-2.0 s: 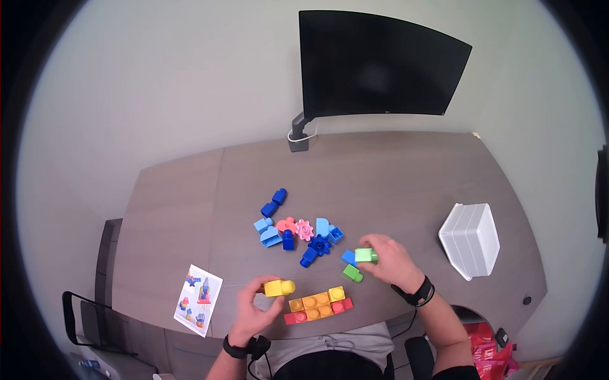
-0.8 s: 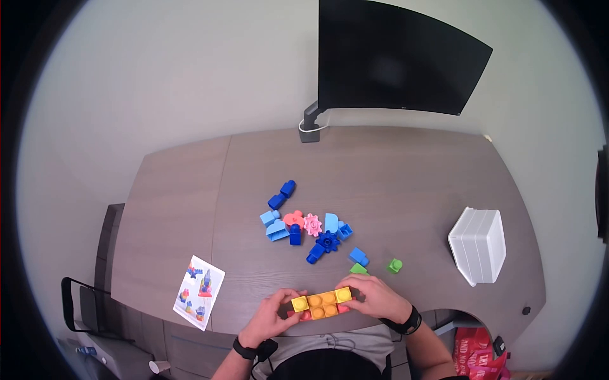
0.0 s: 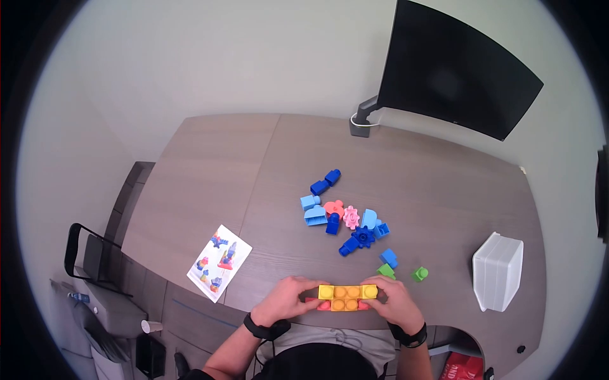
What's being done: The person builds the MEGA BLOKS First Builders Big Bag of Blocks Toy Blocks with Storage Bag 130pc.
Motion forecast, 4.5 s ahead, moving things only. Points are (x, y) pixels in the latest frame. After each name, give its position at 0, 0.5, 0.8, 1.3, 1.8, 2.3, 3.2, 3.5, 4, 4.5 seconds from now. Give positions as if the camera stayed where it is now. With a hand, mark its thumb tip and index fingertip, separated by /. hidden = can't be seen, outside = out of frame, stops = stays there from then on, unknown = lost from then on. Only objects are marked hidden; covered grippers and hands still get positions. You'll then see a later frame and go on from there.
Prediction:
green block: (421, 274) (421, 274) (421, 274) (421, 274) (421, 274) (420, 272) (377, 302) stops
green block: (386, 272) (386, 272) (386, 272) (386, 272) (386, 272) (386, 272) (386, 272) (387, 265) (341, 299) (327, 297)
left hand: (322, 304)/(326, 285) (322, 302)/(327, 284) (323, 299)/(329, 281) (325, 299)/(327, 283) (311, 273)/(336, 257) (322, 275)/(337, 268) (316, 276)/(328, 267) (321, 282)/(327, 267) (336, 309)/(344, 280) (322, 305)/(329, 284)
right hand: (365, 298)/(363, 285) (364, 299)/(362, 285) (360, 298)/(357, 283) (357, 299)/(357, 282) (379, 308)/(389, 289) (413, 280)/(427, 271) (387, 285)/(396, 278) (390, 279)/(401, 269) (344, 309)/(352, 289) (400, 278)/(410, 264)

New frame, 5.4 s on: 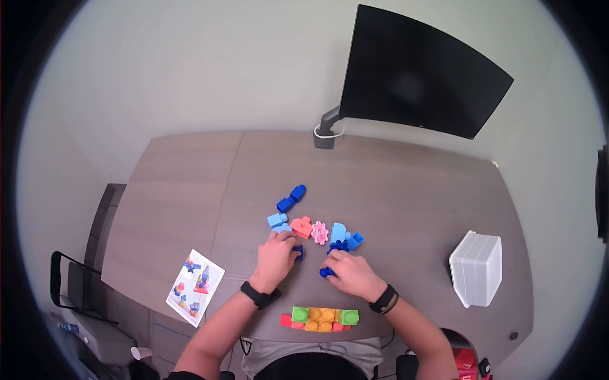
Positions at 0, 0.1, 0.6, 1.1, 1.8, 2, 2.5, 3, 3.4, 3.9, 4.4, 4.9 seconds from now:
dark blue block: (327, 272) (333, 272) (335, 316) (325, 313) (327, 317) stops
dark blue block: (298, 252) (296, 255) (295, 258) (310, 315) stops
dark blue block: (285, 204) (285, 204) (285, 204) (285, 204) (285, 204) (285, 204) (285, 204) hidden hidden hidden (325, 267) (305, 303)
dark blue block: (298, 193) (298, 193) (298, 193) (298, 193) (298, 193) (298, 193) (298, 193) (298, 193) (298, 193) (304, 189) (358, 277) (342, 315)
left hand: (297, 252)/(296, 240) (292, 261)/(289, 253) (294, 267)/(290, 252) (320, 325)/(323, 303) (311, 327)/(315, 310) (314, 330)/(314, 312) (313, 307)/(297, 271) (304, 209)/(288, 190) (294, 206)/(286, 199) (308, 195)/(294, 192) (348, 290)/(351, 267) (313, 319)/(330, 295)
right hand: (330, 277)/(327, 267) (336, 277)/(334, 265) (343, 320)/(340, 305) (330, 325)/(334, 311) (330, 326)/(331, 312) (330, 329)/(329, 312) (343, 331)/(351, 295) (370, 315)/(379, 289) (372, 321)/(382, 292) (389, 308)/(402, 284) (365, 295)/(376, 259) (342, 323)/(349, 302)

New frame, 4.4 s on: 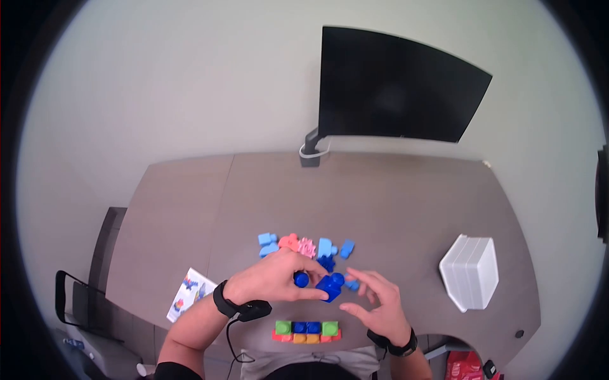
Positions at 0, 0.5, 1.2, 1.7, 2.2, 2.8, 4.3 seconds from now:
dark blue block: (301, 279) (283, 312) (288, 322) (293, 321) (298, 325) (298, 327) hidden
dark blue block: (329, 287) (316, 323) stops
medium blue block: (352, 284) (352, 284) (352, 284) (352, 284) (352, 284) (348, 282) (299, 328)
medium blue block: (347, 250) (347, 250) (347, 250) (347, 250) (347, 250) (347, 250) (337, 265)
left hand: (323, 300)/(326, 278) (293, 327)/(306, 305) (305, 329)/(293, 315) (304, 333)/(302, 316) (305, 339)/(299, 318) (280, 273)/(283, 263) (288, 337)/(290, 321)
right hand: (341, 304)/(348, 270) (321, 331)/(325, 311) (316, 332)/(316, 317) (313, 332)/(312, 317) (313, 333)/(314, 315) (347, 285)/(355, 274) (339, 277)/(340, 261)

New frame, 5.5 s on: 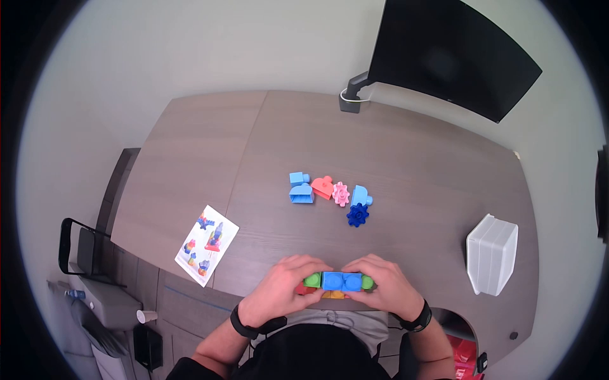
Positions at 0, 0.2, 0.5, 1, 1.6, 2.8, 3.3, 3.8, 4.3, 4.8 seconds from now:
light blue curved block: (361, 196) (361, 196) (361, 196) (361, 196) (376, 195) (351, 283) (333, 282) stops
small light blue block: (299, 179) (299, 179) (299, 179) (299, 179) (303, 178) (362, 275) (353, 284) stops
coral curved block: (323, 187) (323, 187) (323, 187) (323, 187) (323, 187) (323, 187) (323, 187) (322, 186) (328, 190) (337, 195)
pink gear wheel: (341, 194) (341, 194) (341, 194) (341, 194) (341, 194) (341, 194) (341, 194) (341, 194) (352, 183) (353, 193)
left hand: (321, 291)/(330, 271) (323, 296)/(328, 266) (305, 263)/(300, 231) (288, 178)/(298, 166) (304, 180)/(306, 170) (349, 293)/(362, 258) (328, 278)/(330, 228) (321, 193)/(319, 170) (325, 186)/(328, 175) (342, 193)/(346, 178)
right hand: (348, 292)/(347, 272) (345, 291)/(345, 267) (366, 293)/(370, 246) (375, 208)/(379, 186) (381, 199)/(385, 185) (341, 288)/(372, 288) (394, 230)/(408, 230) (343, 212)/(354, 185) (356, 184)/(359, 177) (369, 191)/(358, 185)

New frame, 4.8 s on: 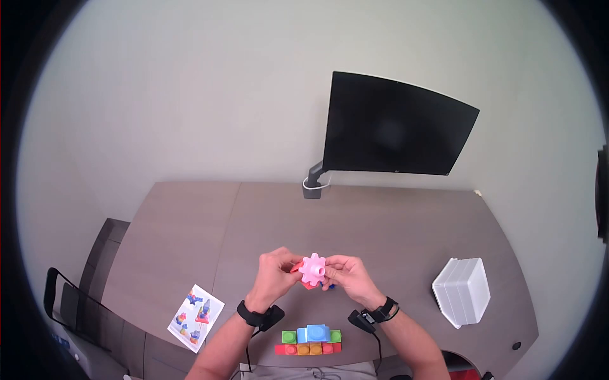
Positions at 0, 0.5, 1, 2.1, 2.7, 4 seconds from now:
coral curved block: (302, 272) (305, 281) (310, 283) (264, 274) (274, 270) (276, 267)
pink gear wheel: (313, 269) (321, 274) (323, 273) (295, 270) (288, 268) (286, 264)
left hand: (304, 269)/(305, 258) (307, 280)/(305, 268) (310, 277)/(311, 264) (263, 270)/(263, 263) (271, 266)/(269, 246) (278, 269)/(276, 239)
right hand: (325, 265)/(317, 262) (329, 274)/(319, 276) (326, 277)/(321, 261) (307, 276)/(302, 264) (293, 267)/(287, 260) (309, 268)/(305, 251)

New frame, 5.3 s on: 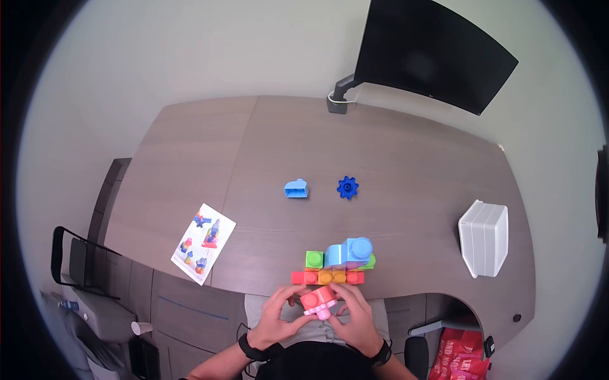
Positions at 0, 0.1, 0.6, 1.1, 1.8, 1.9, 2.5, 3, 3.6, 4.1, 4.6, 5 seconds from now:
coral curved block: (318, 299) (325, 300) (351, 278) (352, 272) stops
pink gear wheel: (322, 311) (328, 312) (351, 291) (351, 283) stops
light blue curved axle block: (296, 189) (296, 189) (296, 189) (296, 189) (300, 195) (298, 200) (293, 253) (316, 316) (317, 324) (322, 313) (337, 299) (325, 304)
dark blue gear wheel: (347, 187) (347, 187) (347, 187) (347, 187) (346, 189) (346, 190) (421, 261) (346, 322) (335, 328) (336, 319) (342, 309) (324, 315)
left hand: (315, 317)/(304, 287) (320, 318)/(311, 290) (318, 284)/(305, 247) (322, 279)/(316, 244) (302, 204)/(302, 185) (302, 210)/(298, 192) (305, 275)/(286, 238) (324, 316)/(326, 298) (325, 323)/(326, 310) (320, 316)/(340, 291) (325, 309)/(333, 282) (325, 323)/(325, 294)
right hand: (326, 312)/(330, 285) (330, 317)/(333, 290) (347, 294)/(360, 275) (368, 283)/(373, 261) (345, 203)/(351, 170) (346, 202)/(351, 172) (410, 278)/(432, 236) (342, 341)/(349, 291) (337, 338)/(339, 303) (334, 330)/(348, 289) (342, 322)/(354, 308) (342, 324)/(342, 310)

